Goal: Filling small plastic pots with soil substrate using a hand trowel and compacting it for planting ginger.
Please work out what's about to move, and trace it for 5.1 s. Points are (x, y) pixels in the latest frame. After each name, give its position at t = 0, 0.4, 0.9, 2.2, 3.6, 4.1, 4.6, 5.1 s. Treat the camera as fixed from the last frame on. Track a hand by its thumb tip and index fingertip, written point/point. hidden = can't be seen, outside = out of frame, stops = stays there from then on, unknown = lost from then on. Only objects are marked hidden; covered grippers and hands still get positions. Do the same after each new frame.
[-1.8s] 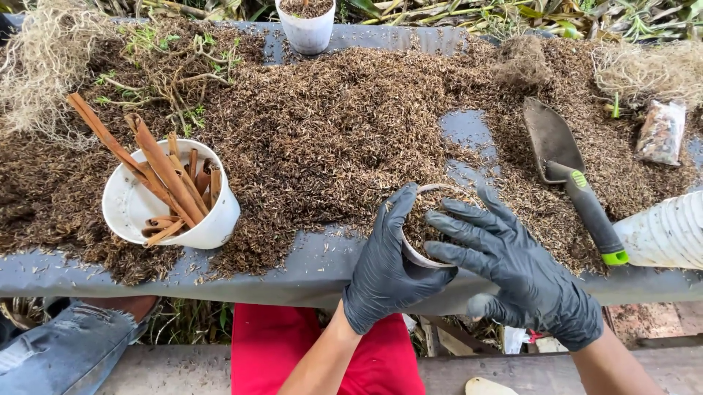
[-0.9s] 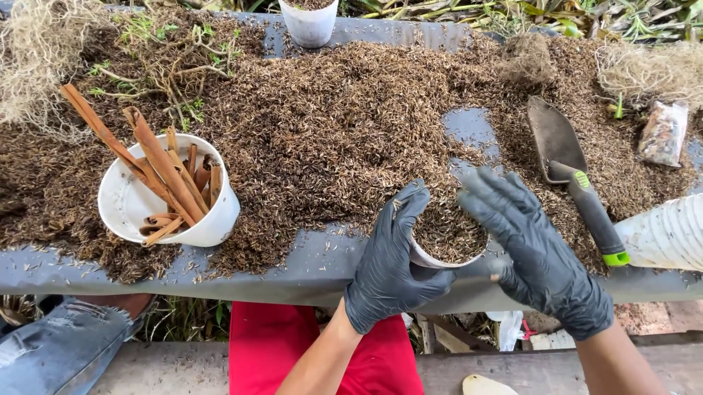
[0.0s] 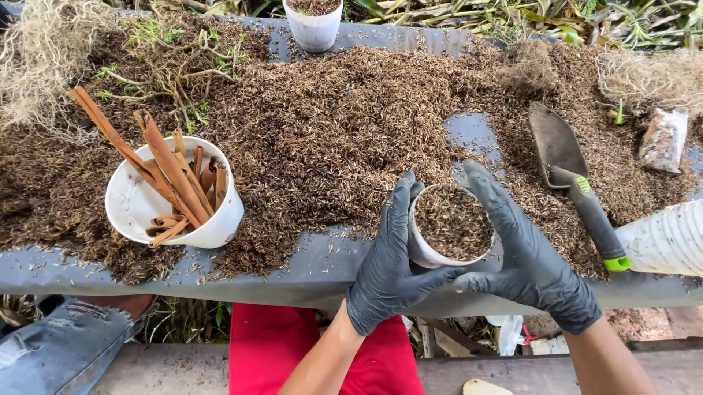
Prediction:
small white plastic pot filled with substrate: (450, 227) (504, 207) (541, 224) (523, 225) (454, 226) stops
hand trowel with gray and green handle: (572, 179) (572, 179) (572, 179) (572, 179) (607, 121) (589, 103) (561, 107) (541, 118)
left hand: (460, 270)/(405, 187) (442, 262)/(393, 183) (437, 253)/(421, 200) (438, 253)/(425, 204) (462, 270)/(418, 191) (458, 266)/(418, 192) stops
right hand: (453, 287)/(472, 177) (500, 255)/(529, 155) (529, 264)/(560, 177) (512, 256)/(553, 177) (591, 157)/(627, 127) (542, 135)/(577, 87) (507, 148)/(548, 87) (486, 156)/(532, 97)

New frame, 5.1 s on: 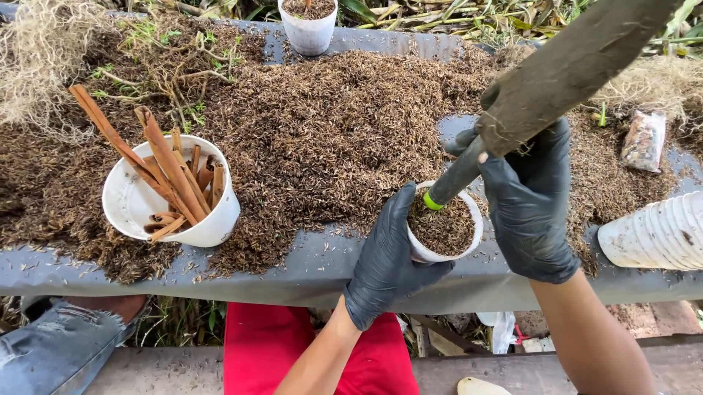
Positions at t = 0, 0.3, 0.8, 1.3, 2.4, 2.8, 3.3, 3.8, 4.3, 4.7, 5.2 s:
hand trowel with gray and green handle: (525, 112) (552, 120) (575, 142) (546, 159) (530, 135) (508, 124) (545, 114) (567, 119) (546, 135) (552, 131) (525, 146)
right hand: (476, 151)/(517, 94) (509, 158)/(557, 97) (523, 178)/(570, 129) (489, 202)/(537, 144) (479, 165)/(508, 104) (512, 129)/(492, 99) (480, 150)/(536, 87) (509, 154)/(571, 96) (489, 174)/(539, 121) (484, 171)/(537, 116) (465, 186)/(506, 135)

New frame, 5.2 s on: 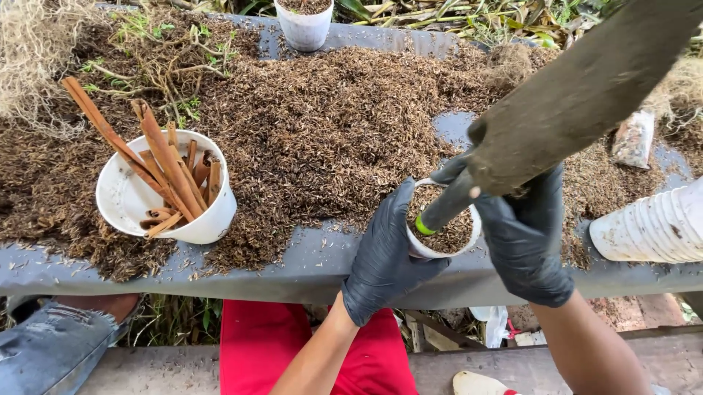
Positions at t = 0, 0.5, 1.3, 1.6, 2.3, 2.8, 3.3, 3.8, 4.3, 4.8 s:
hand trowel with gray and green handle: (525, 143) (555, 162) (580, 169) (581, 170) (579, 153) (560, 141) (555, 127) (526, 135) (517, 122) (528, 113)
right hand: (465, 182)/(507, 131) (472, 199)/(523, 146) (547, 186)/(559, 148) (575, 182)/(546, 152) (520, 186)/(583, 132) (506, 176)/(566, 122) (491, 165)/(538, 111) (502, 160)/(505, 132) (515, 130)/(492, 98) (477, 155)/(526, 89)

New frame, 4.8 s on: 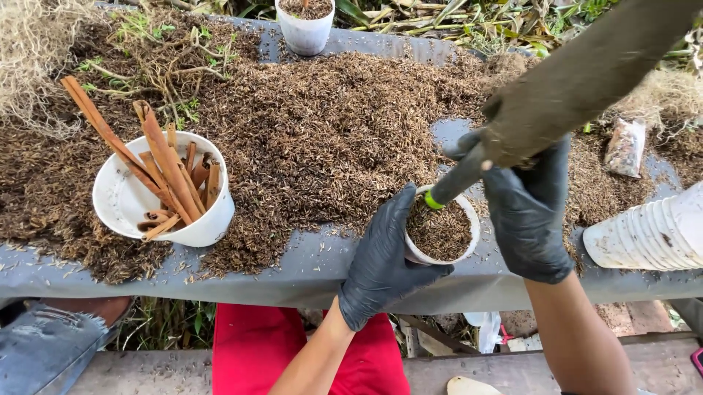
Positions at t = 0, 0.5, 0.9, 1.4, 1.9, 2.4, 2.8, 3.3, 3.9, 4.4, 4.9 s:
hand trowel with gray and green handle: (527, 123) (548, 136) (577, 154) (574, 166) (568, 185) (556, 199) (592, 196) (587, 175) (580, 143) (530, 133) (497, 135)
right hand: (477, 162)/(525, 99) (498, 176)/(542, 122) (514, 188)/(563, 138) (500, 199)/(541, 144) (501, 220)/(544, 173) (499, 234)/(532, 203) (528, 231)/(578, 177) (524, 207)/(578, 160) (512, 188)/(575, 128) (469, 177)/(513, 122) (452, 169)/(481, 117)

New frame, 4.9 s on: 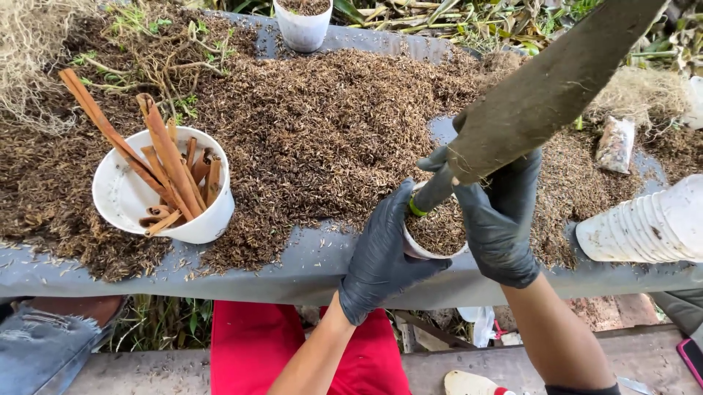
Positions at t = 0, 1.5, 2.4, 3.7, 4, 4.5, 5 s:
hand trowel with gray and green handle: (500, 129) (546, 164) (568, 174) (542, 163) (532, 151) (526, 121) (517, 118)
right hand: (455, 163)/(484, 112) (475, 193)/(528, 152) (501, 204)/(564, 151) (486, 197)/(511, 157) (466, 191)/(518, 141) (469, 160)/(516, 102) (470, 160)/(518, 105)

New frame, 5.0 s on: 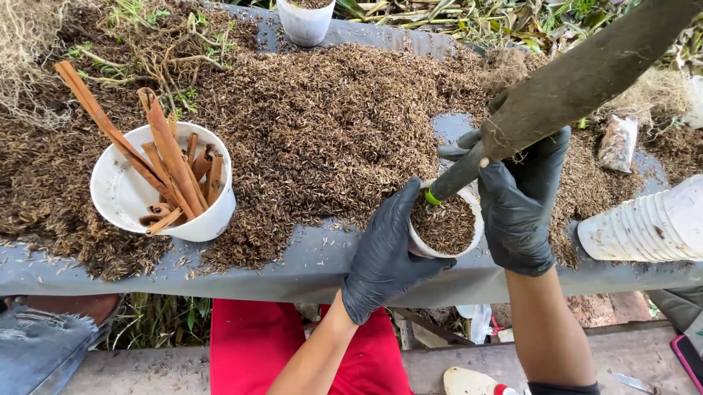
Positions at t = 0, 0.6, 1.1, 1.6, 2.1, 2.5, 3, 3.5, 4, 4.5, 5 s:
hand trowel with gray and green handle: (527, 116) (562, 132) (576, 145) (596, 171) (577, 186) (570, 198) (566, 200) (554, 180) (515, 148) (516, 114) (547, 117)
right hand: (478, 160)/(529, 104) (511, 169)/(573, 114) (527, 176)/(592, 132) (538, 198)/(616, 150) (516, 218)/(576, 173) (508, 228)/(575, 185) (500, 228)/(551, 190) (481, 205)/(547, 163) (447, 186)/(501, 126) (469, 149)/(496, 126) (499, 158)/(555, 119)

